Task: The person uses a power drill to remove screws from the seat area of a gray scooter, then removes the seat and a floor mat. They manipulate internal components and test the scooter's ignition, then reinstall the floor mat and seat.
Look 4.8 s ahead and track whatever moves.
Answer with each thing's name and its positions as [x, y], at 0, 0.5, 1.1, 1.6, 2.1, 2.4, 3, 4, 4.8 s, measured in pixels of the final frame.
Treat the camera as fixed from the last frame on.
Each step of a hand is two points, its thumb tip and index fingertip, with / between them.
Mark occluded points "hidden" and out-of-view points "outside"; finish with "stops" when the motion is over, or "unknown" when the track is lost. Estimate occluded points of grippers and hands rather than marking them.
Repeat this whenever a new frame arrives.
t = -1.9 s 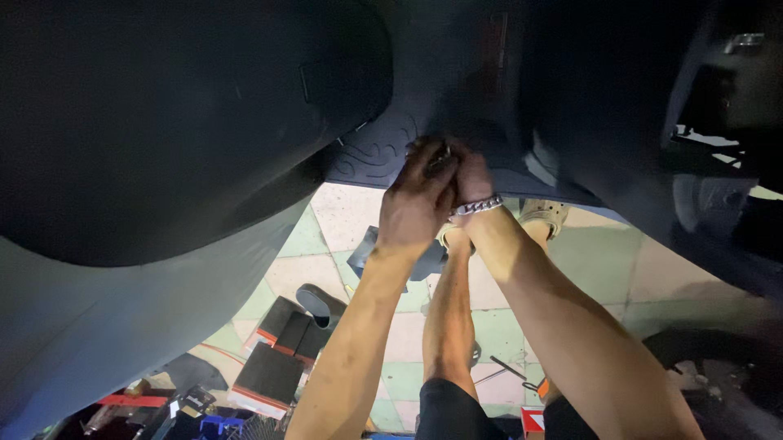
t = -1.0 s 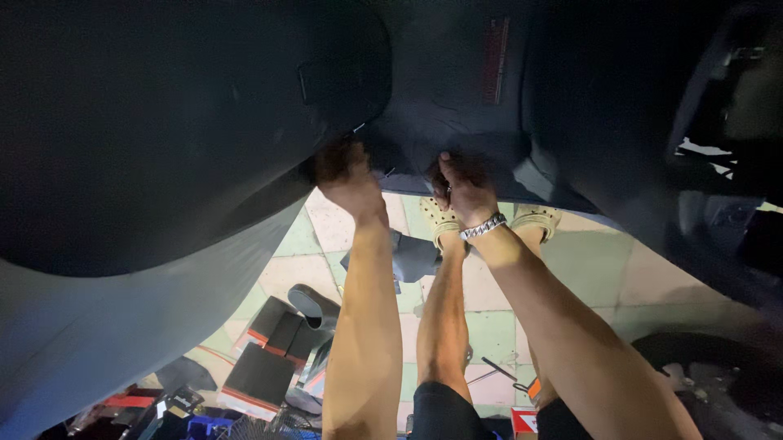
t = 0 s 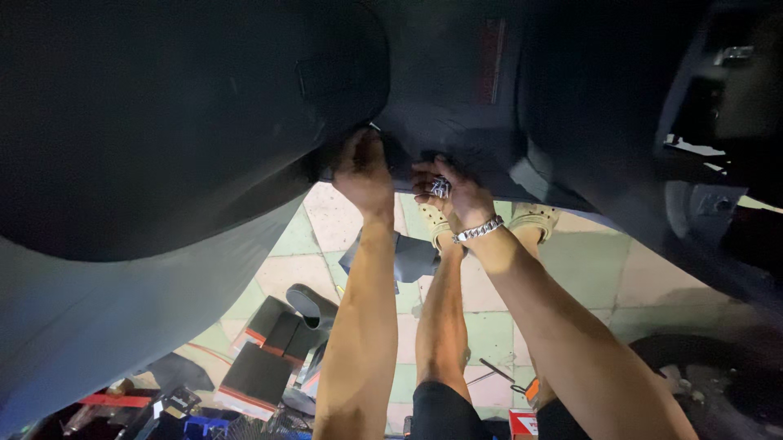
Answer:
dark rubber floor mat: [449, 98] [449, 98] [449, 98] [449, 98] [447, 102] [446, 109] [449, 133] [469, 325] [396, 211]
handful of silver screws: [439, 187] [438, 188] hidden hidden hidden hidden hidden hidden [508, 336]
left hand: [372, 137]/[364, 131] [378, 130]/[373, 135] [383, 178]/[376, 168] [380, 168]/[368, 163] [444, 256]/[456, 249] [476, 234]/[484, 229] [416, 215]/[437, 232] [422, 395]/[436, 380] [414, 435]/[418, 425]
right hand: [440, 156]/[416, 171] [441, 158]/[419, 171] [488, 174]/[505, 165] [477, 175]/[500, 170] [482, 174]/[491, 170] [474, 189]/[500, 203] [529, 213]/[525, 222] [560, 420]/[607, 407] [430, 412]/[459, 427]

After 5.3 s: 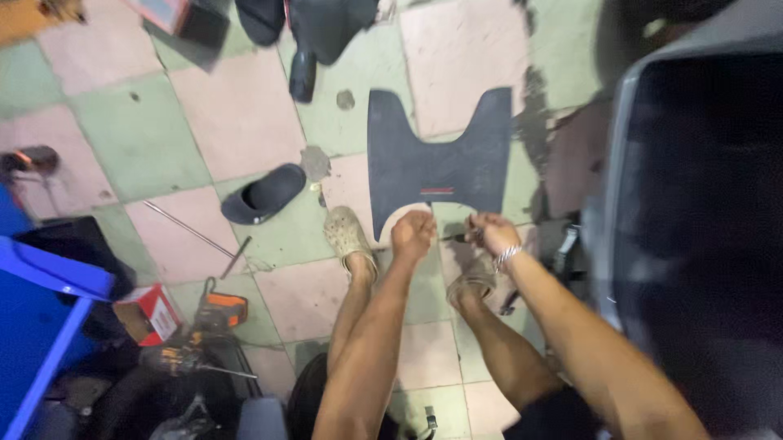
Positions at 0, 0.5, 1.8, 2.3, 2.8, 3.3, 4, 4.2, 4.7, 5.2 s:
handful of silver screws: [475, 227] [446, 174] [486, 138] stops
left hand: [433, 219]/[431, 218] [432, 172]/[432, 161] outside outside outside outside outside outside outside [310, 144]/[314, 140]
right hand: [474, 215]/[470, 218] [447, 158]/[447, 157] outside outside outside outside outside outside outside [381, 158]/[384, 150]

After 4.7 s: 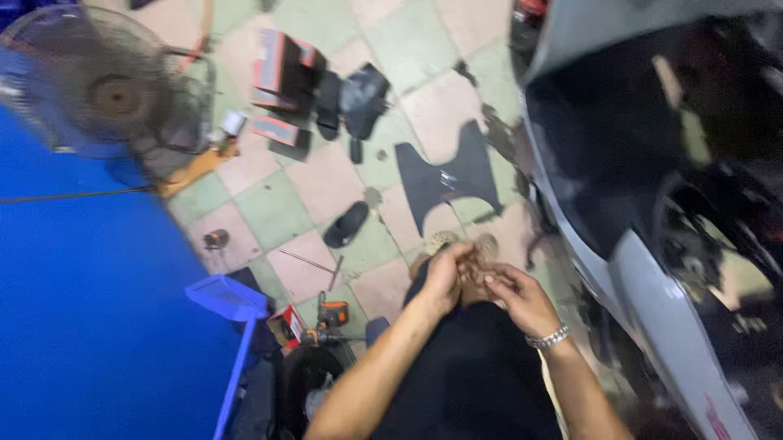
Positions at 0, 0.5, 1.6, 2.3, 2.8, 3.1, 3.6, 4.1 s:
black and red cordless drill: hidden hidden [361, 180] [600, 268] [554, 186] [570, 159] [567, 158] [554, 168]
left hand: [460, 244]/[469, 250] [354, 197]/[355, 196] [376, 194]/[356, 189] [506, 266]/[505, 254] [573, 159]/[571, 165] [587, 138]/[590, 149] [586, 137]/[589, 150] [572, 146]/[559, 153]
right hand: [487, 280]/[480, 268] [389, 176]/[390, 176] [395, 188]/[397, 186] [575, 254]/[578, 254] [537, 207]/[575, 202] [559, 180]/[601, 170] [548, 174]/[585, 172] [545, 174]/[560, 183]

